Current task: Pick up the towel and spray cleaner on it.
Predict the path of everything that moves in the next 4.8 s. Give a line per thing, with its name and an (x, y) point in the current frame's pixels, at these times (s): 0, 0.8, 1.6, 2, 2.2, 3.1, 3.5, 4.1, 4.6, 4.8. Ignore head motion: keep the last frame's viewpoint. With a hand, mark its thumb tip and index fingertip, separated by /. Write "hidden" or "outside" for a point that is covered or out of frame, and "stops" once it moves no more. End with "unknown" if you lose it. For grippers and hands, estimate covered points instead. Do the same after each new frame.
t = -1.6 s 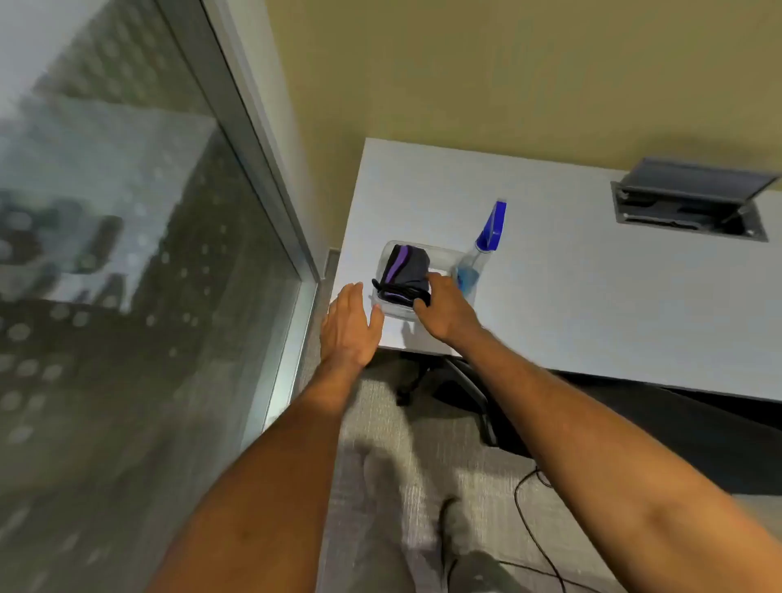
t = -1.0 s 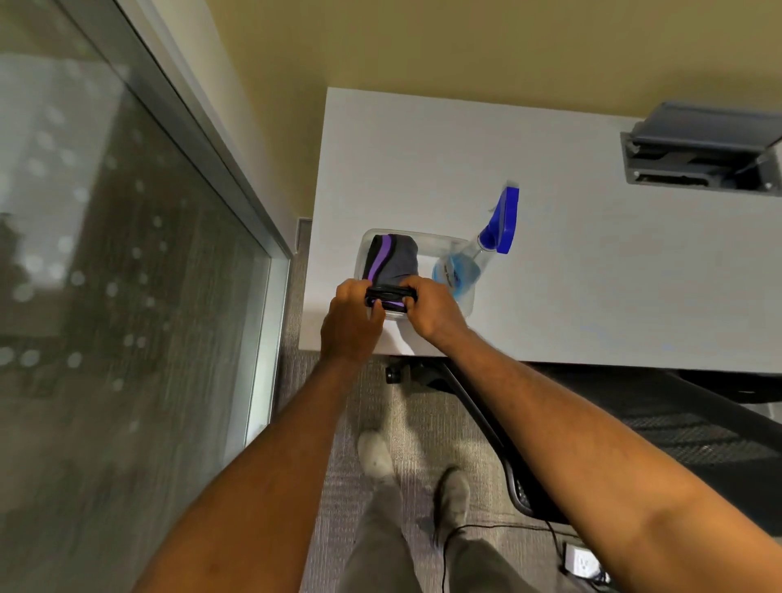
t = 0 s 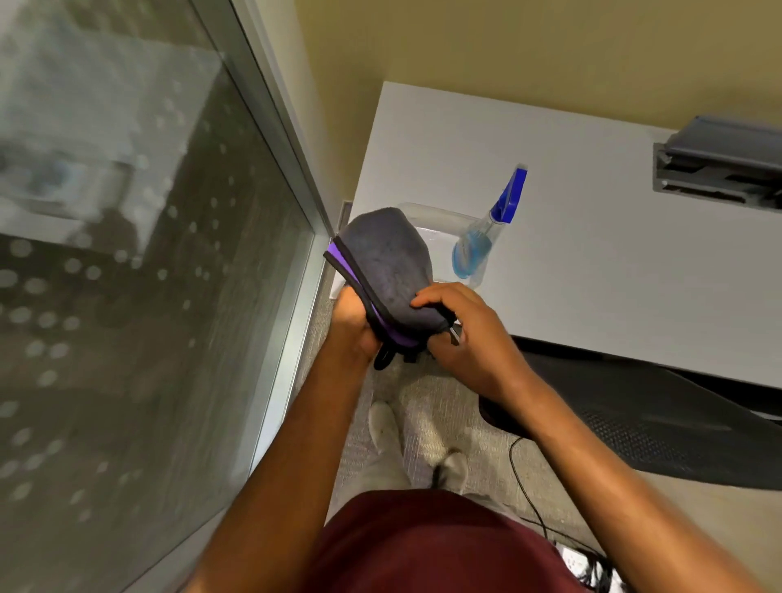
grey and purple towel: (389, 276) (409, 313) (412, 333) (423, 388) (425, 383) (366, 320) (364, 314) (338, 264) (320, 252) (316, 255)
spray bottle with blue trigger head: (486, 230) (486, 230) (486, 230) (486, 230) (486, 230) (486, 230) (487, 236) hidden (430, 484) (418, 493)
left hand: (369, 268)/(392, 265) (338, 302)/(342, 280) (361, 334)/(331, 293) (418, 397)/(420, 375) (406, 370)/(415, 358) (348, 318)/(344, 300) (342, 304)/(343, 290) (291, 243)/(322, 231) (273, 233)/(307, 217) (269, 232)/(306, 218)
right hand: (436, 337)/(414, 304) (467, 306)/(457, 287) (433, 338)/(428, 307) (416, 339)/(420, 297) (441, 276)/(441, 258) (483, 223)/(517, 193) (482, 205)/(504, 179) (533, 126)/(484, 132) (361, 254)/(357, 240) (358, 262)/(363, 243)

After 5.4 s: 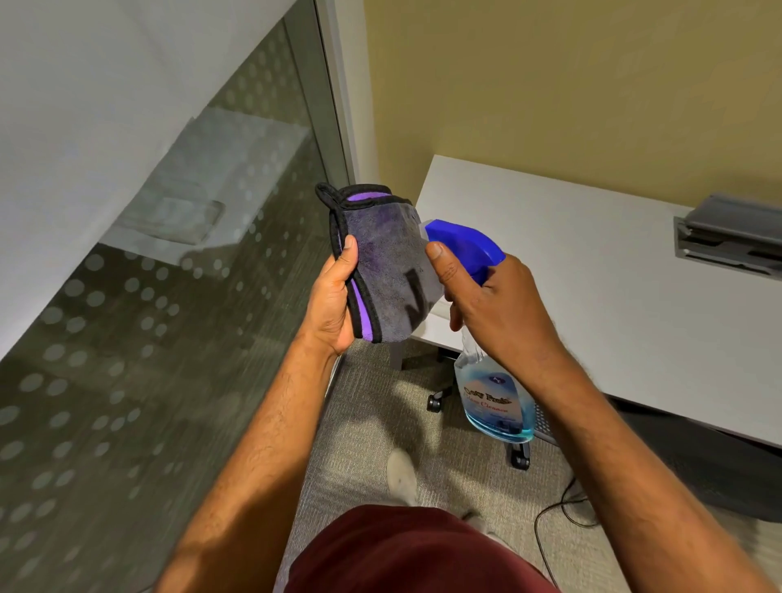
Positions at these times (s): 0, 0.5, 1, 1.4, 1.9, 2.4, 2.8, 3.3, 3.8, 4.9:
grey and purple towel: (386, 263) (389, 263) (394, 260) (384, 252) (377, 245) (373, 244) (371, 253) (389, 296) (387, 313) (371, 566)
spray bottle with blue trigger head: (483, 342) hidden hidden (509, 296) (503, 289) (532, 297) (538, 243) (506, 260) (503, 277) (576, 437)
left hand: (357, 242)/(377, 237) (362, 241)/(380, 237) (361, 238)/(377, 235) (338, 233)/(364, 230) (340, 223)/(368, 224) (330, 226)/(362, 219) (332, 236)/(366, 229) (353, 275)/(376, 274) (350, 290)/(374, 292) (316, 545)/(340, 514)
right hand: (438, 242)/(432, 264) (438, 249)/(433, 259) (462, 227)/(455, 245) (479, 222)/(469, 259) (456, 243)/(448, 266) (504, 213)/(500, 258) (569, 154)/(572, 143) (511, 222)/(528, 227) (504, 241)/(529, 237) (387, 564)/(364, 466)

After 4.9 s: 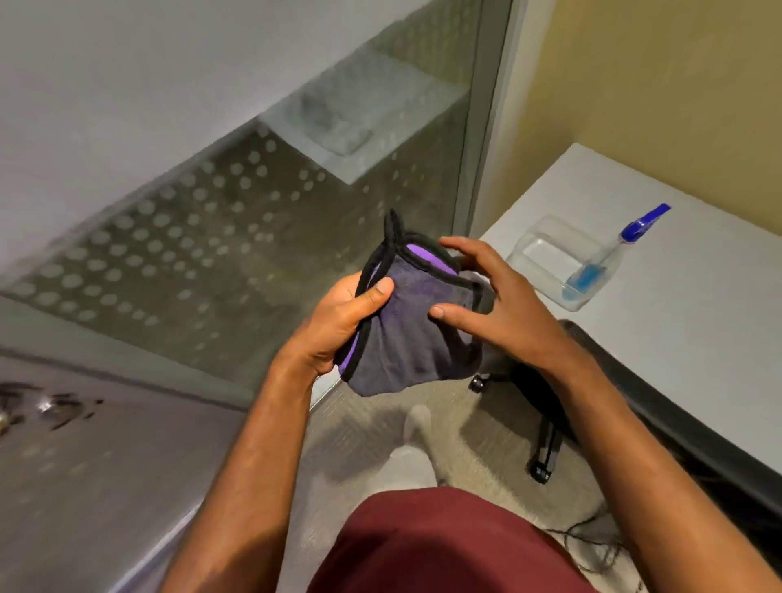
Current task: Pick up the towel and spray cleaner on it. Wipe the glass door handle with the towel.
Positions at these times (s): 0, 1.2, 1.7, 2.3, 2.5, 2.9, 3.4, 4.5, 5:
grey and purple towel: (413, 318) (21, 492) (7, 522) outside outside outside outside outside outside
left hand: (384, 286)/(403, 286) outside/(5, 436) outside outside outside outside outside outside outside
right hand: (428, 307)/(435, 249) (34, 451)/(40, 446) outside outside outside outside outside outside outside

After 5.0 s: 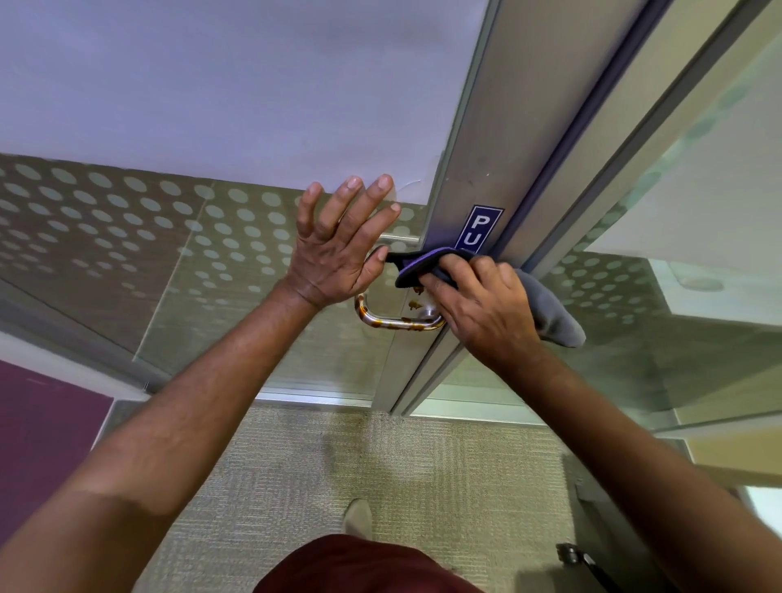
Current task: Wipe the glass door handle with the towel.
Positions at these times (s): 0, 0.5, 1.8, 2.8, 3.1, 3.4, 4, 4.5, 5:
grey and purple towel: (489, 275) (508, 283) (464, 258) (445, 271) (464, 247) (440, 278) (449, 259) (443, 288) (431, 286)
right hand: (439, 287)/(427, 263) (439, 288)/(431, 276) (448, 270)/(440, 245) (441, 277)/(439, 266) (464, 246)/(460, 230) (447, 287)/(439, 272) (443, 278)/(435, 252) (451, 303)/(444, 275) (442, 299)/(439, 284)

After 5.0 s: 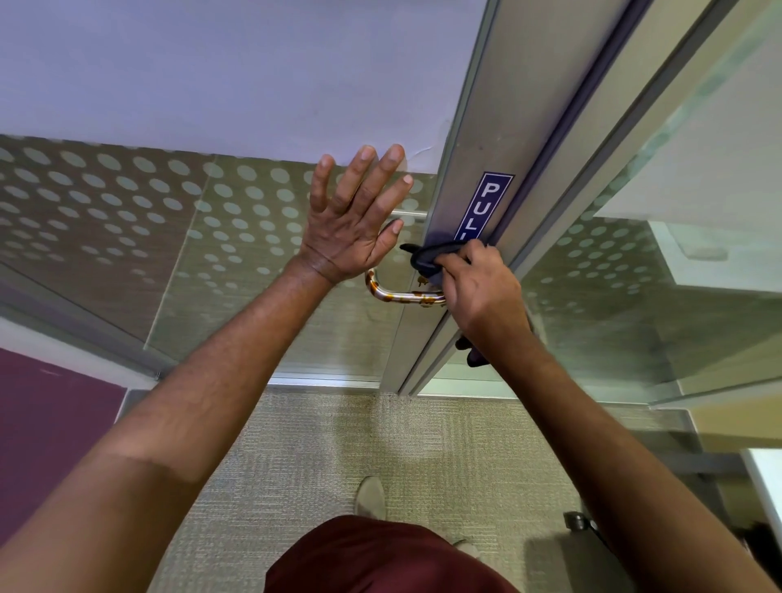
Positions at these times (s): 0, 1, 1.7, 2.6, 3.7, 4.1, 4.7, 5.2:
grey and purple towel: (440, 259) (434, 236) (447, 236) (473, 279) (437, 287) (429, 297) (411, 301) (435, 294)
right hand: (452, 271)/(448, 257) (441, 253)/(443, 239) (463, 245)/(461, 228) (433, 277)/(432, 270) (426, 301)/(439, 279) (413, 302)/(424, 282) (387, 297)/(408, 281) (421, 302)/(431, 277)

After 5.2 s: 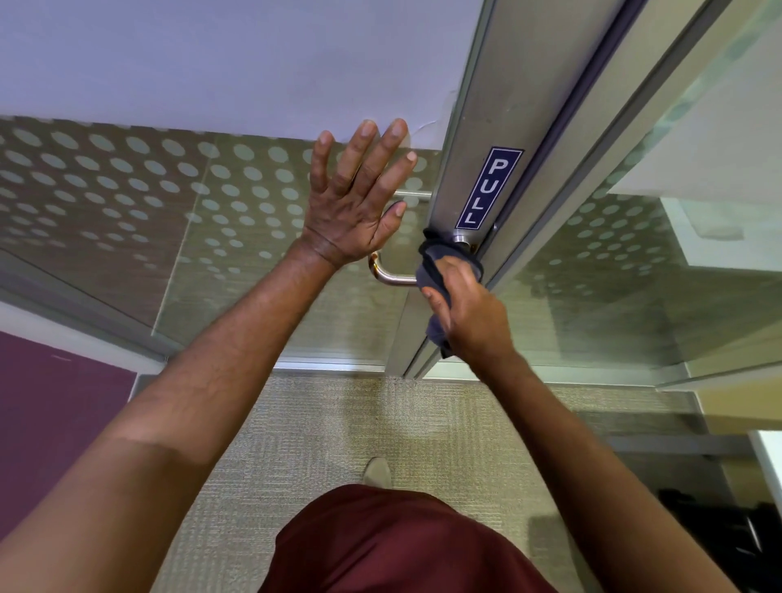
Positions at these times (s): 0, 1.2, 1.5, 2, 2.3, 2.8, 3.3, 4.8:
grey and purple towel: (440, 276) (377, 349) (412, 288) (413, 278) (382, 359) (375, 346) (438, 285) (452, 287)
right hand: (426, 285)/(435, 260) (369, 263)/(382, 262) (387, 288)/(374, 258) (385, 289)/(371, 265) (365, 279)/(370, 262) (368, 258)/(386, 256) (430, 301)/(439, 263) (435, 311)/(439, 272)

